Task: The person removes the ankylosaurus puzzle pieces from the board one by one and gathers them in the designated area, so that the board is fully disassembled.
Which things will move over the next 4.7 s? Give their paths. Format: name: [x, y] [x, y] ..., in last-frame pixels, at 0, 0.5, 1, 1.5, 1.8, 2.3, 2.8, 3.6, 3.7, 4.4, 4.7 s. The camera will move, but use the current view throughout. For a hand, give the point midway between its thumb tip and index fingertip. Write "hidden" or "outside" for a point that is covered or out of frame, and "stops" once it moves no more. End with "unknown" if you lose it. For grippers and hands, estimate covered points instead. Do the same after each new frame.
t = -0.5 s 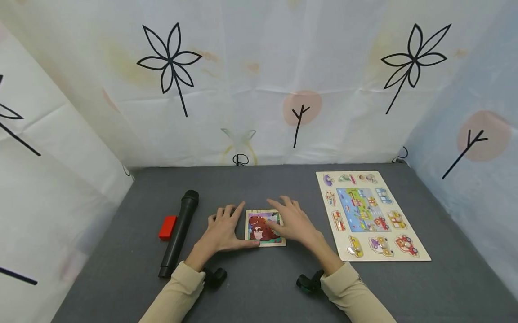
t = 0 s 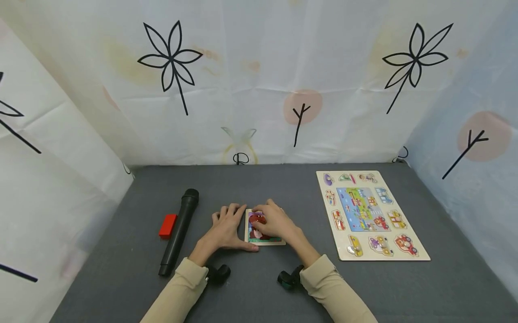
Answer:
right hand: [251, 219] [250, 219] [249, 219] [245, 221] [240, 221] [239, 220] [239, 219] [238, 217] [237, 216] [238, 217] [241, 215]

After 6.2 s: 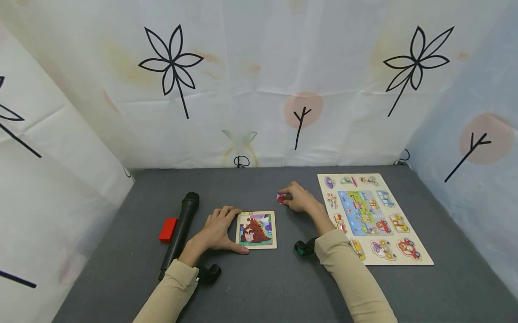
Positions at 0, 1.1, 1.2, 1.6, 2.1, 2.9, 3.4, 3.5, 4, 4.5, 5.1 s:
right hand: [280, 198] [275, 197] [273, 197] [262, 199] [249, 211] [247, 225] [247, 225] [247, 225] [247, 222] stops

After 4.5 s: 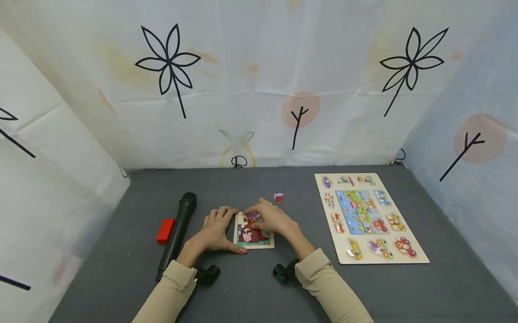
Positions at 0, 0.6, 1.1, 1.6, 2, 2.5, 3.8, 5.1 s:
purple and red edge puzzle piece: [253, 218] [254, 217] [254, 217] [253, 217] [263, 206] [282, 197] [292, 196] hidden
right hand: [245, 222] [248, 220] [247, 221] [246, 218] [257, 210] [278, 199] [289, 196] [269, 203]

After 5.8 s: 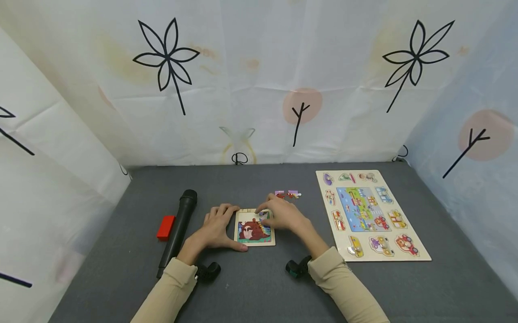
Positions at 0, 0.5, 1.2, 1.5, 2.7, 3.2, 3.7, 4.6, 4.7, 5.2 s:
purple, white and green corner puzzle piece: [264, 217] [265, 217] [264, 216] [264, 216] [265, 214] [281, 206] [303, 195] stops
right hand: [257, 220] [258, 224] [257, 221] [257, 219] [261, 214] [279, 204] [301, 194] stops

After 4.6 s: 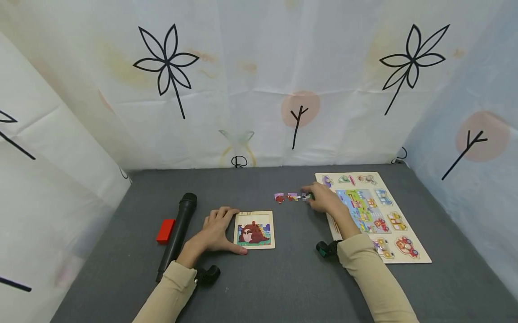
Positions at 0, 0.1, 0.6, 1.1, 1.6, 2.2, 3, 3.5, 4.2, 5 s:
right hand: [304, 195] [302, 197] [302, 197] [299, 195] [280, 194] [255, 210] [238, 231] [237, 234] [237, 232] [239, 229]

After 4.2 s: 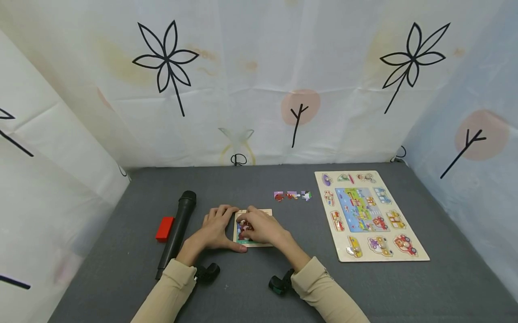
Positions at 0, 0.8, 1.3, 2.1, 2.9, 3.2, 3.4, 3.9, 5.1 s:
dark red and blue edge puzzle piece: [244, 226] [244, 227] [250, 221] [275, 208] [280, 207] [280, 207] [280, 207] [280, 207] hidden
right hand: [237, 230] [238, 227] [244, 224] [270, 209] [274, 208] [275, 207] [276, 207] [276, 207] [251, 220]

